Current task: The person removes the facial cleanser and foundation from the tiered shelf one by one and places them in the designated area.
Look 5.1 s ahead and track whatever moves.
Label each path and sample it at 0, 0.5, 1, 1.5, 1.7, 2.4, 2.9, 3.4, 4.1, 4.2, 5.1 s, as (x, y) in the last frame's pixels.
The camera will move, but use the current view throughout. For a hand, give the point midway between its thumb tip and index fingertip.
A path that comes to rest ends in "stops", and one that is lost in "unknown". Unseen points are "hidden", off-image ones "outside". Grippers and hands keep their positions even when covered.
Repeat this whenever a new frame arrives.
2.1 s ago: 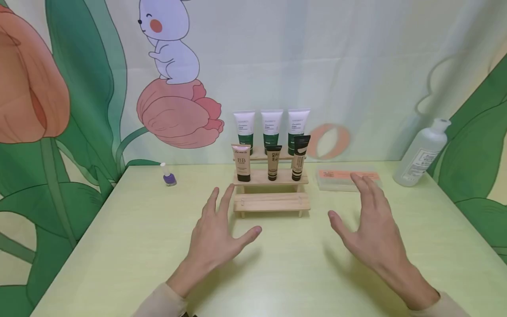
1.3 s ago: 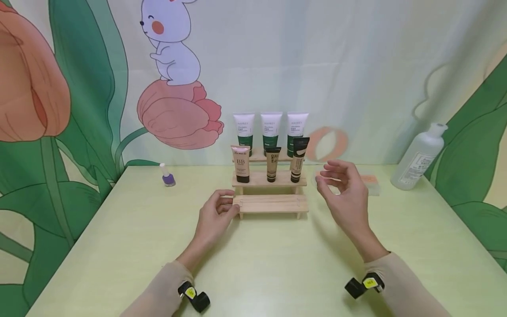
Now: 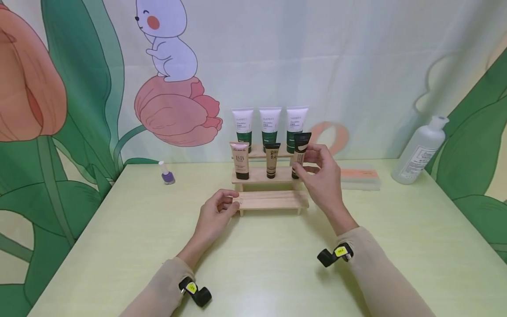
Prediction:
black and beige foundation tube: (299, 155) (318, 147) (360, 141) (401, 144) (413, 148) (429, 182) (421, 202) (419, 206) (418, 208) (418, 208) (420, 213)
right hand: (295, 156) (313, 149) (351, 142) (389, 145) (400, 148) (417, 178) (410, 196) (405, 201) (403, 203) (404, 202) (422, 192)

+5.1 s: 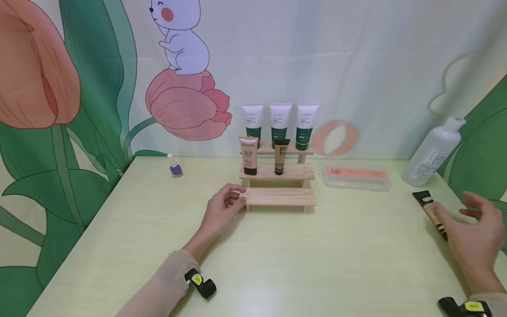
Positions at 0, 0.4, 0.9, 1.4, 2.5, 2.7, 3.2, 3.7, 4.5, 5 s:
small gold foundation tube: (280, 157) (280, 157) (280, 157) (280, 157) (281, 157) (281, 157) (295, 150) (331, 151) (397, 161) (406, 178)
right hand: (434, 195) (434, 183) (379, 160) (323, 147) (279, 155) (279, 154) (292, 149) (325, 148) (387, 157) (395, 174)

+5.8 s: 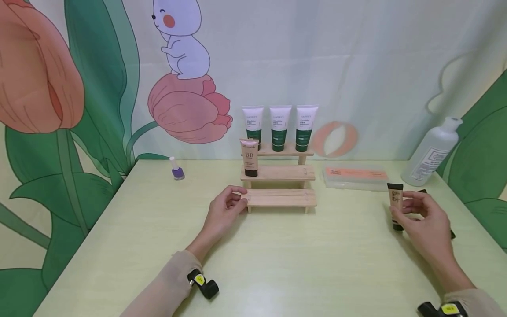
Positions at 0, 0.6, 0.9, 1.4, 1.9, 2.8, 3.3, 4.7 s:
small gold foundation tube: (397, 205) (397, 209) (394, 212) (391, 212) (395, 217) stops
right hand: (386, 197) (380, 202) (378, 204) (379, 203) (384, 196) (354, 167) (305, 154) (257, 152)

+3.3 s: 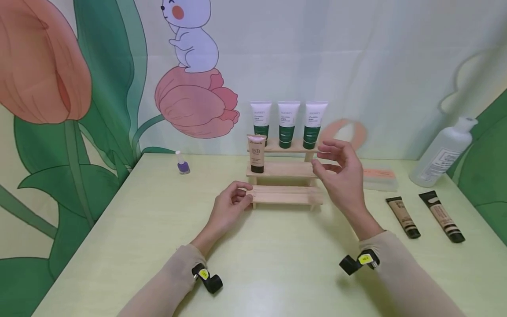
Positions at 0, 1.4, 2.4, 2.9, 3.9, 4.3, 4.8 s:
pink BB cream tube: (257, 153) (261, 153) (332, 150) (367, 158) (369, 201) (368, 204) (363, 212)
right hand: (313, 152) (264, 149) (328, 146) (360, 154) (361, 192) (360, 193) (355, 197)

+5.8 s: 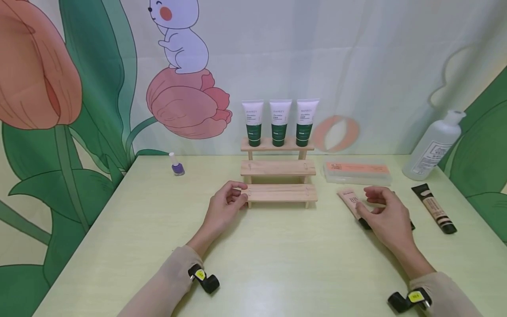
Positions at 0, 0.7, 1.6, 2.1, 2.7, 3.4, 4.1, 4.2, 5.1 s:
white and green cleanser tube: (305, 122) (305, 122) (305, 122) (306, 123) (314, 121) (353, 122) (409, 133) (414, 135) (485, 181)
right hand: (353, 193) (357, 178) (309, 122) (301, 124) (309, 121) (345, 122) (397, 133) (402, 134) (467, 178)

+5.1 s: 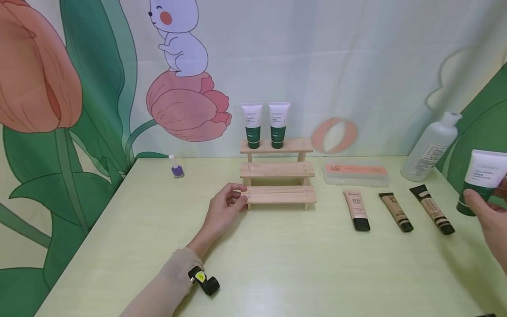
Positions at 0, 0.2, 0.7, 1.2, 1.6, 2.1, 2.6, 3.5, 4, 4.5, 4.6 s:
white and green cleanser tube: (481, 181) (488, 197) (486, 235) (475, 254) (471, 258) stops
right hand: (463, 178) (466, 192) (465, 220) (457, 243) (453, 245) (462, 245) unknown

